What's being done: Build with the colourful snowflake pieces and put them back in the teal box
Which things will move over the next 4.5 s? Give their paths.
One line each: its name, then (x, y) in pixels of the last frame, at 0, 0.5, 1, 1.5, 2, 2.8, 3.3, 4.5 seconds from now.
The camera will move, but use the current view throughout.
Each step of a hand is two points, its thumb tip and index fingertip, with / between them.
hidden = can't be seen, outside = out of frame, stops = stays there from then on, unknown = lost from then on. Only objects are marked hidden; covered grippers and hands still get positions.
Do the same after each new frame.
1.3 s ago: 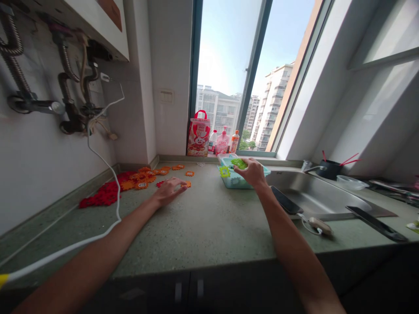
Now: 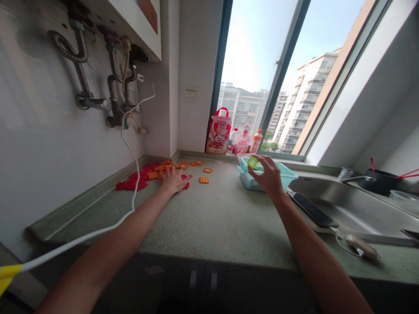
left hand: (191, 174)/(183, 169) (188, 175)/(179, 174) (202, 180)/(198, 176) (198, 185)/(202, 181) (211, 197)/(211, 192) (189, 211)/(181, 214) (180, 172)/(174, 167) (181, 164)/(172, 163)
right hand: (250, 167)/(251, 156) (240, 173)/(236, 168) (212, 194)/(208, 185) (215, 194)/(210, 188) (215, 192)/(211, 191) (219, 191)/(215, 190) (219, 192)/(214, 190) (188, 165)/(191, 162)

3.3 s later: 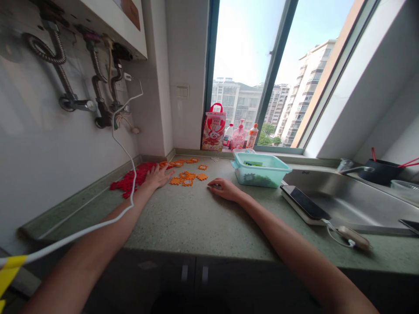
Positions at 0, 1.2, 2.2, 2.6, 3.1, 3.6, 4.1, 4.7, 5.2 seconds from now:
bunch of orange snowflake pieces: hidden hidden hidden hidden (220, 179) (219, 180) (219, 179) (218, 174) (210, 180)
stack of orange snowflake pieces: hidden hidden hidden hidden hidden (174, 176) (179, 181) (180, 186) (181, 184)
left hand: (174, 171)/(168, 166) (175, 162)/(167, 162) (174, 165)/(164, 167) (170, 169)/(170, 165) (160, 173)/(160, 172) (183, 181)/(184, 170) (185, 190)/(187, 182) (184, 193)/(184, 185) (185, 192)/(182, 185)
right hand: (212, 189)/(208, 187) (183, 163)/(187, 160) (200, 175)/(200, 173) (214, 175)/(211, 172) (222, 182)/(220, 182) (220, 180)/(221, 182) (221, 178)/(222, 179) (218, 177)/(223, 176) (207, 183)/(214, 182)

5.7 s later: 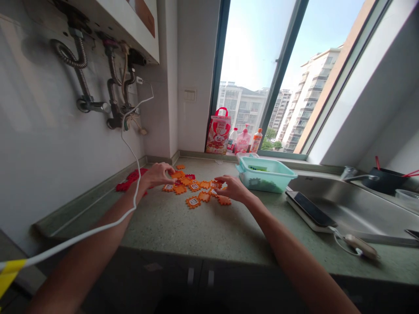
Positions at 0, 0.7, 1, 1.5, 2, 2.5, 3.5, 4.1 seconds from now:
bunch of orange snowflake pieces: (217, 185) (217, 189) (216, 189) (214, 186) (205, 194) (261, 163) hidden hidden
stack of orange snowflake pieces: (175, 174) (171, 186) (172, 186) (172, 182) (182, 188) (187, 190) (201, 193) (206, 194)
left hand: (177, 181)/(174, 176) (168, 193)/(168, 184) (168, 193)/(169, 185) (173, 189)/(170, 185) (182, 195)/(179, 188) (184, 196)/(181, 191) (197, 204)/(200, 187) (188, 184)/(192, 179)
right hand: (216, 190)/(214, 181) (215, 195)/(215, 187) (216, 195)/(214, 185) (211, 191)/(208, 184) (203, 200)/(201, 193) (257, 164)/(261, 158) (203, 203)/(200, 192) (210, 200)/(206, 192)

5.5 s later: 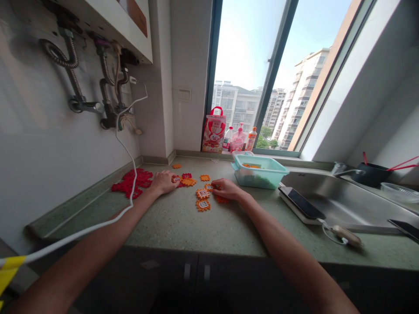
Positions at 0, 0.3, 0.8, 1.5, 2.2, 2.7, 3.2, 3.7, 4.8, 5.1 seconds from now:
stack of orange snowflake pieces: (202, 194) (202, 194) (200, 193) (202, 194) (219, 168) hidden hidden hidden hidden hidden
small bunch of orange snowflake pieces: (187, 182) (178, 175) (187, 183) (188, 184) (187, 182) (191, 183) (194, 188) (261, 156) hidden hidden
orange snowflake piece: (222, 198) (222, 198) (222, 198) (222, 198) (222, 198) (222, 198) (222, 198) (222, 198) (222, 198) (222, 187)
orange snowflake piece: (176, 166) (176, 166) (176, 166) (176, 166) (176, 166) (176, 166) (176, 166) (176, 166) (205, 183) (205, 195)
left hand: (179, 182)/(176, 179) (183, 180)/(180, 174) (189, 187)/(187, 180) (190, 189)/(189, 182) (189, 187)/(189, 179) (191, 189)/(192, 169) (197, 194)/(196, 169) (187, 183)/(178, 173) (201, 188)/(207, 179) (204, 193)/(212, 183)
right hand: (212, 191)/(210, 188) (212, 188)/(210, 182) (202, 199)/(201, 194) (208, 199)/(202, 193) (224, 175)/(223, 168) (224, 173)/(223, 165) (201, 189)/(194, 186) (256, 159)/(260, 154) (220, 201)/(218, 195) (221, 191)/(218, 184)

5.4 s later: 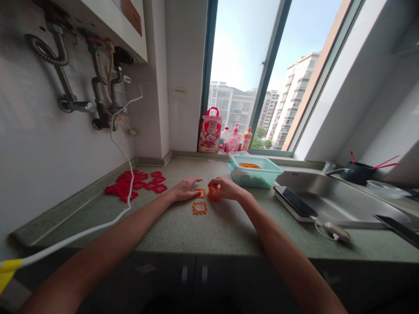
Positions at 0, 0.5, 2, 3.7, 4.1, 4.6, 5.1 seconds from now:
orange snowflake piece: (199, 208) (199, 208) (257, 156) hidden hidden hidden hidden
orange snowflake piece: (213, 191) (214, 184) (257, 156) hidden hidden hidden hidden
orange snowflake piece: (201, 193) (204, 193) (257, 156) hidden hidden hidden hidden
pile of red snowflake pieces: (131, 184) (131, 184) (131, 184) (186, 181) (177, 180) stops
small bunch of red snowflake pieces: hidden hidden hidden (132, 200) (135, 201) (156, 191) (182, 186)
left hand: (200, 194)/(204, 181) (200, 185)/(202, 183) (189, 178)/(195, 178) (183, 171)/(183, 169) (148, 196)/(139, 191) (164, 195)/(161, 188) (189, 195)/(183, 193)
right hand: (212, 196)/(209, 188) (210, 189)/(208, 184) (252, 158)/(256, 154) (209, 193)/(205, 188) (206, 184)/(201, 176) (212, 192)/(209, 191) (204, 189)/(204, 184)

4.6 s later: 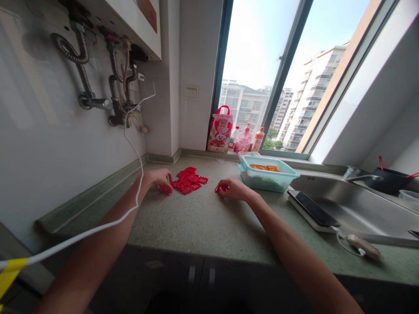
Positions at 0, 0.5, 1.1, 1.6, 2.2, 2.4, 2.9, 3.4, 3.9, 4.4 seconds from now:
stack of red snowflake pieces: (221, 188) (217, 185) (217, 191) (215, 188) (215, 186) (219, 191) (222, 184) (202, 190) (212, 190) (216, 187)
small bunch of red snowflake pieces: (166, 188) (191, 184) (188, 183) (194, 186) (193, 185) (192, 186) (193, 187) (191, 184) stops
left hand: (173, 193)/(170, 185) (198, 194)/(191, 191) (192, 187)/(193, 184) (198, 191)/(200, 187) (199, 193)/(198, 188) (199, 192)/(198, 189) (200, 196)/(201, 188) (193, 186)/(196, 184) stops
right hand: (221, 193)/(218, 191) (213, 189)/(213, 184) (217, 197)/(215, 193) (210, 195)/(209, 188) (211, 192)/(212, 186) (218, 196)/(218, 189) (219, 190)/(220, 184) (198, 197)/(200, 187) (212, 195)/(210, 188) (216, 192)/(215, 186)

